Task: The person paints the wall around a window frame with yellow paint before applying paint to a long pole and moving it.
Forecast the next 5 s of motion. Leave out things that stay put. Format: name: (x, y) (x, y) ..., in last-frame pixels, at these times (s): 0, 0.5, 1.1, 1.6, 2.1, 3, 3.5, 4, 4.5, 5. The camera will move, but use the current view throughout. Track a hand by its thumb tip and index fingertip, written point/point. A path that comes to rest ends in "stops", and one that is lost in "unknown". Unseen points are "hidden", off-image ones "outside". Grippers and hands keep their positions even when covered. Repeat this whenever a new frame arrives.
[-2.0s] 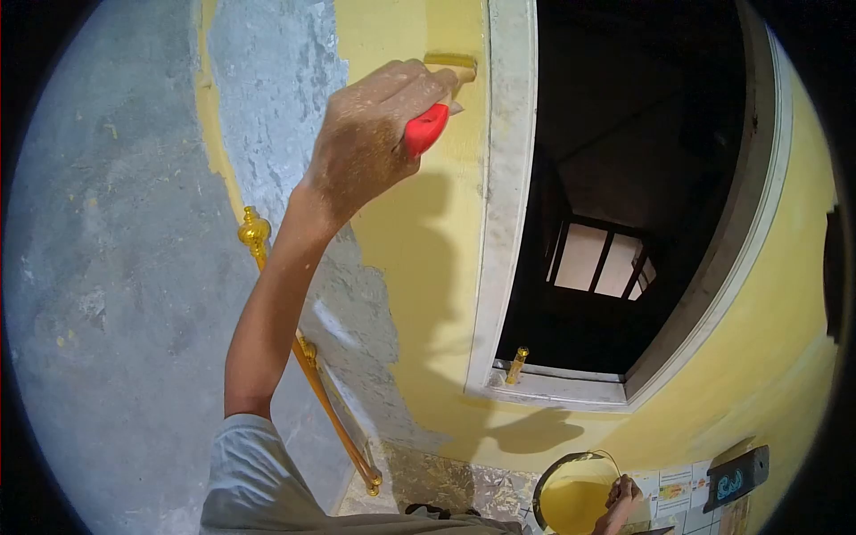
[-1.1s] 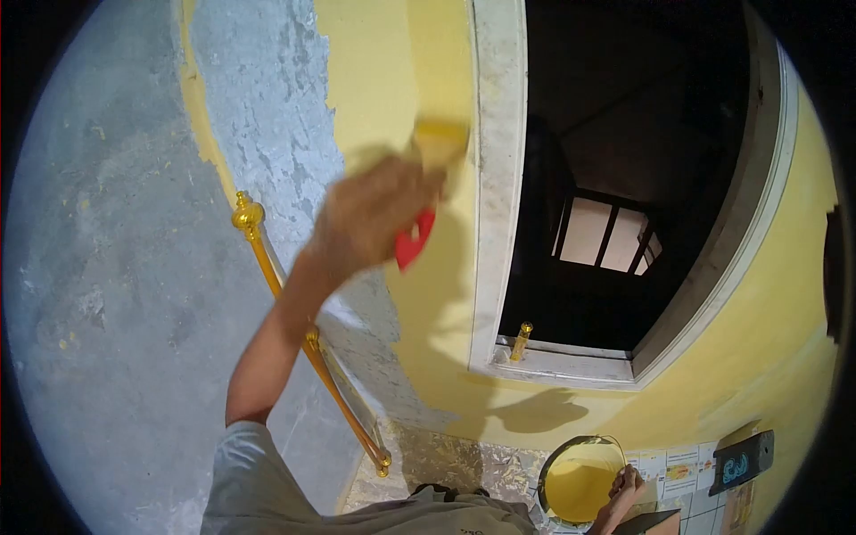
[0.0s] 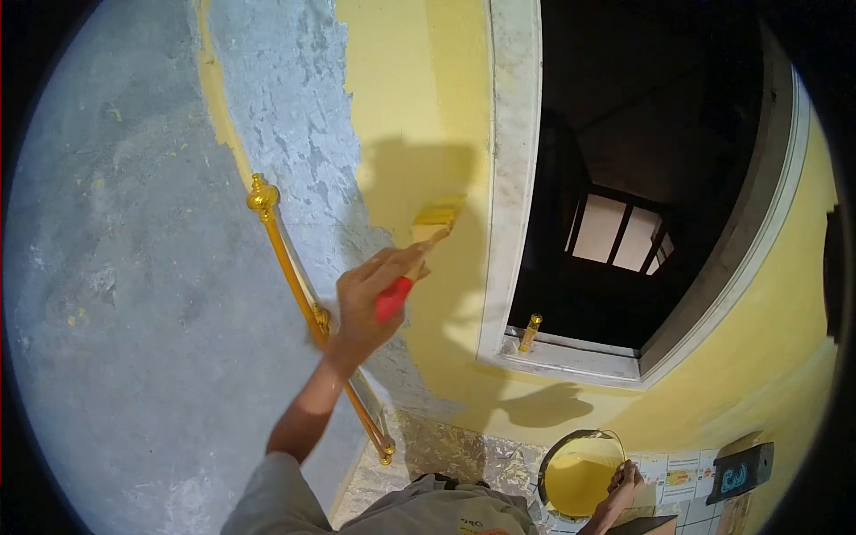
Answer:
paintbrush with red-tipped handle: (417, 257) (389, 305) (445, 203) (446, 195) (451, 227) (440, 227) (455, 265) (443, 254) (446, 221) (449, 258)
left hand: (425, 283)/(434, 255) (367, 313)/(381, 303) (440, 208)/(440, 193) (451, 186)/(450, 180) (452, 217)/(450, 216) (428, 234)/(431, 236) (446, 263)/(449, 264) (436, 258)/(438, 259) (447, 241)/(443, 239) (444, 268)/(441, 269)

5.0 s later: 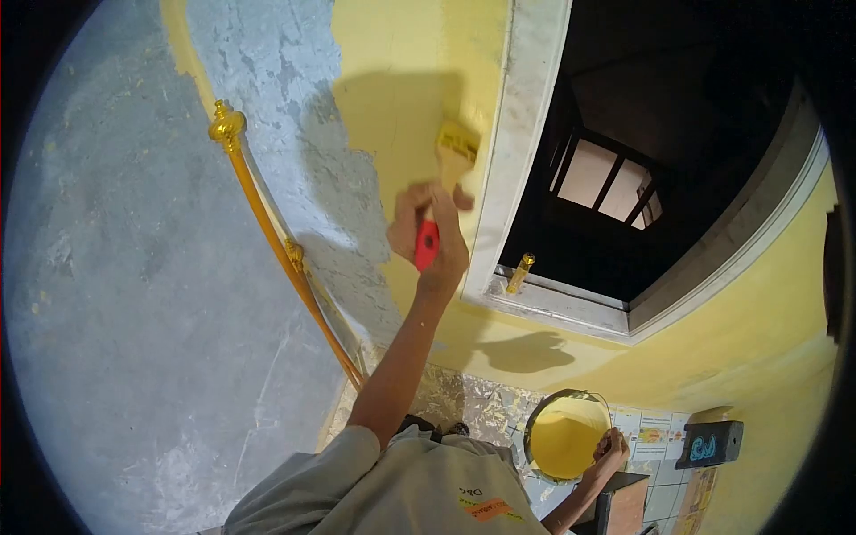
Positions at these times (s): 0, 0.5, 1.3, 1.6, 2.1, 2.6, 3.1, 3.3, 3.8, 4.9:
paintbrush with red-tipped handle: (447, 185) (442, 227) (451, 221) (445, 197) (451, 208) (441, 248) (439, 276) (432, 297) (417, 336) (447, 261)
left hand: (441, 196)/(436, 198) (437, 224)/(437, 232) (445, 225)/(444, 228) (441, 210)/(437, 216) (442, 221)/(441, 229) (437, 253)/(439, 263) (433, 277)/(435, 283) (428, 302)/(426, 301) (400, 343)/(409, 335) (440, 270)/(451, 289)

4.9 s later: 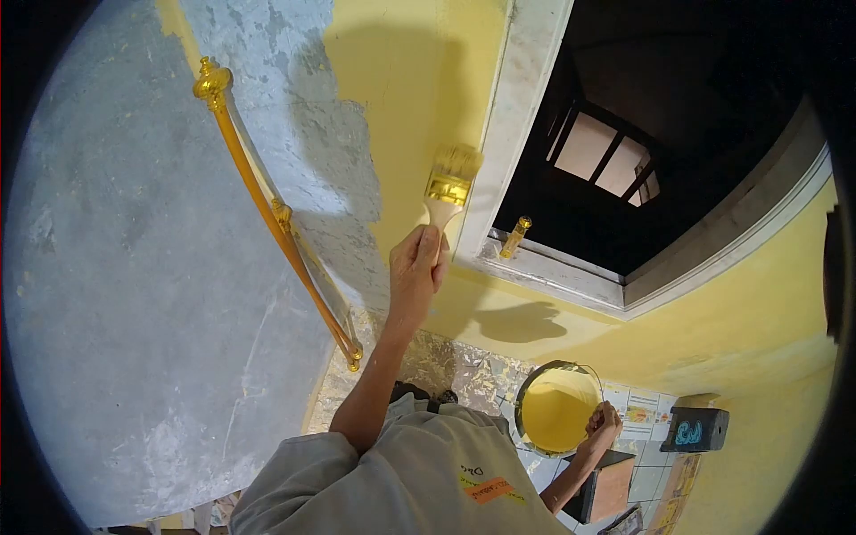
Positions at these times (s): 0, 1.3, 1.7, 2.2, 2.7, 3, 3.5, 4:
paintbrush with red-tipped handle: (440, 217) (440, 237) (440, 250) (434, 288) (433, 294) stops
left hand: (432, 225)/(444, 247) (437, 253)/(442, 277) (435, 262)/(441, 284) (431, 288)/(434, 305) (432, 300)/(436, 317) (430, 299)/(433, 314) stops

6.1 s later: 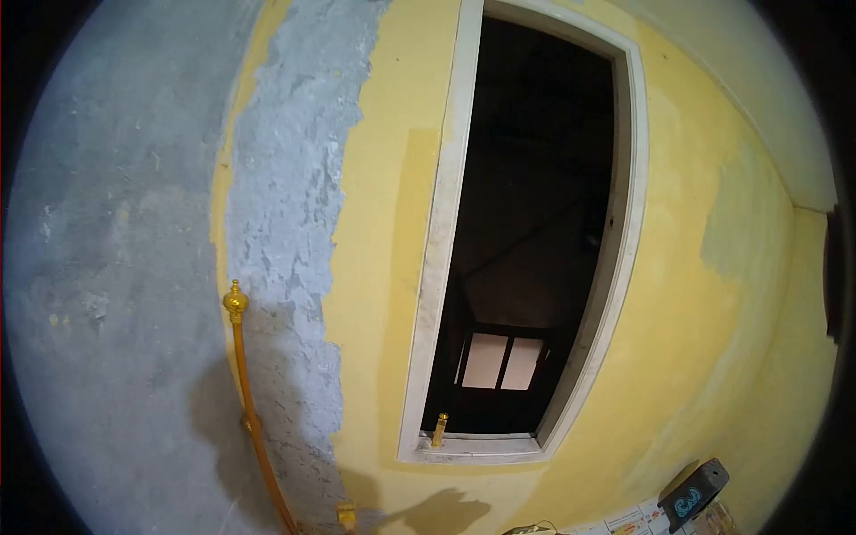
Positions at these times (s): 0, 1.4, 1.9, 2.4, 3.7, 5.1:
paintbrush with red-tipped handle: (348, 526) outside outside (544, 524) outside outside
bucket of yellow paint: (531, 530) outside outside outside (685, 509) outside
left hand: (353, 517)/(357, 524) outside outside (676, 533)/outside (716, 476)/(716, 479) (719, 507)/(718, 509)
right hand: (561, 534)/outside outside outside unknown

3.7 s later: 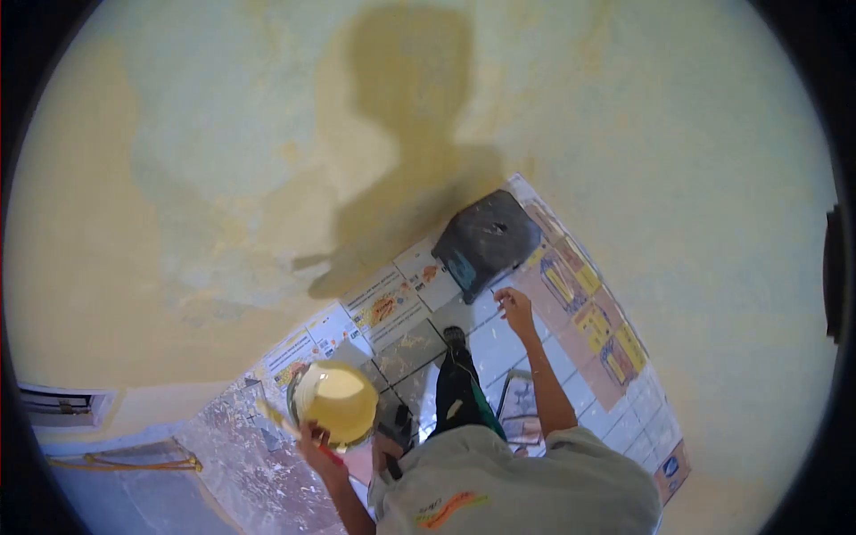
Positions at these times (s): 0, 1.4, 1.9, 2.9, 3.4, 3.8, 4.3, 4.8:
paintbrush with red-tipped handle: (297, 432) (417, 373) (449, 391) (467, 394) (402, 357) (384, 311) stops
bucket of yellow paint: (333, 404) (412, 414) (436, 393) (440, 387) stops
left hand: (301, 424)/(311, 425) (413, 419)/(422, 415) (441, 399)/(446, 399) (463, 390)/(459, 390) (416, 362)/(405, 363) (428, 396)/(412, 389) (399, 518)/(395, 512) outside
right hand: (507, 300)/(496, 297) (435, 417)/(431, 419) (503, 414)/(498, 416) (513, 402)/(509, 404) (522, 399)/(518, 400) (524, 434)/(521, 435) (515, 508)/(512, 508) (455, 526)/(451, 520)

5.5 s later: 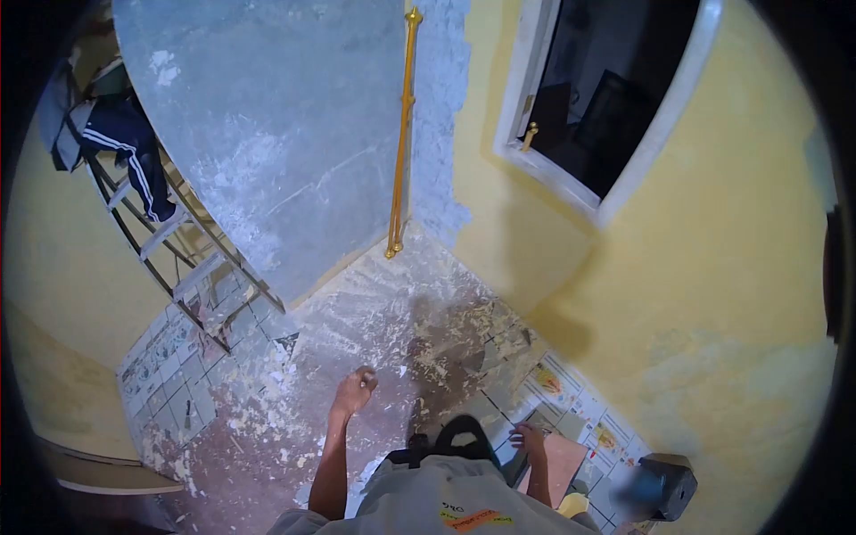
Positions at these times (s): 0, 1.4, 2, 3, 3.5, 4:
shorter pole with gold finials: (405, 181) (397, 168) (382, 173) (554, 147) (584, 107) (612, 69)
left hand: (375, 381)/(370, 371) (403, 143)/(403, 138) (386, 151)/(384, 148) (478, 93)/(491, 85) unknown
right hand: (519, 427)/(515, 425) (474, 179)/(473, 185) (462, 177)/(460, 181) (505, 83)/(516, 91) unknown

